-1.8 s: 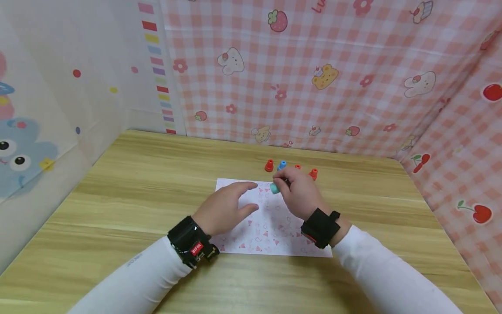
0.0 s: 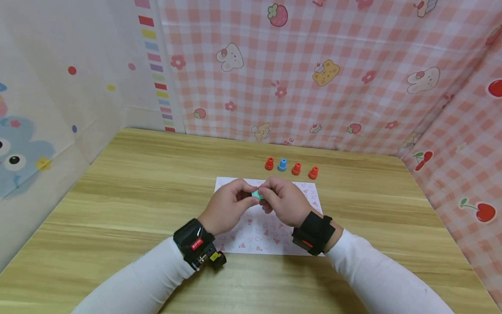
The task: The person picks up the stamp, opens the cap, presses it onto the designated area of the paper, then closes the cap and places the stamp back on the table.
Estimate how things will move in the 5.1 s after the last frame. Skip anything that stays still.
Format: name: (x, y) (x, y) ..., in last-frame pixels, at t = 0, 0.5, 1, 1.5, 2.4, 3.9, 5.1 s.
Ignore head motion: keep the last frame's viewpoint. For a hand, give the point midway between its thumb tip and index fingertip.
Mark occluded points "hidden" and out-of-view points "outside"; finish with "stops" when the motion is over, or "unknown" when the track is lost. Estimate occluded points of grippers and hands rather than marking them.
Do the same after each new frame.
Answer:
mint green stamp: (258, 194) (258, 194) (257, 193) (264, 184) (262, 197) (259, 204) (259, 205)
mint green stamp cap: (255, 194) (255, 195) (254, 194) (244, 184) (232, 177) stops
left hand: (257, 195) (256, 194) (255, 193) (246, 185) (236, 177) stops
right hand: (258, 191) (257, 190) (257, 189) (263, 180) (259, 192) (258, 201) (258, 201)

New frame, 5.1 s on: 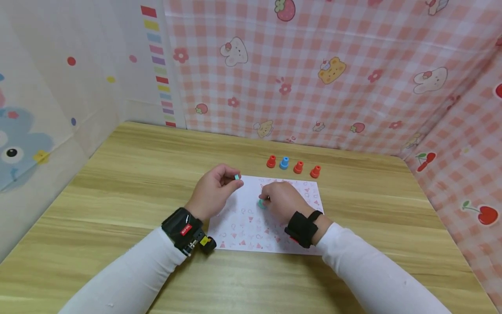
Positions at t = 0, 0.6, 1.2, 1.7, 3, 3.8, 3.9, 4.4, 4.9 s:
mint green stamp: (261, 203) (261, 203) (271, 185) (264, 187) (259, 191) (280, 183) (292, 179) (337, 179) (344, 185)
mint green stamp cap: (237, 177) (237, 177) (241, 180) (252, 188) (254, 191) (276, 183) (288, 180) (334, 181) (342, 187)
left hand: (241, 177) (241, 177) (244, 180) (254, 188) (254, 192) (251, 188) (250, 187) (243, 182) (221, 175)
right hand: (259, 199) (259, 199) (270, 182) (265, 185) (260, 190) (280, 181) (291, 178) (333, 174) (340, 180)

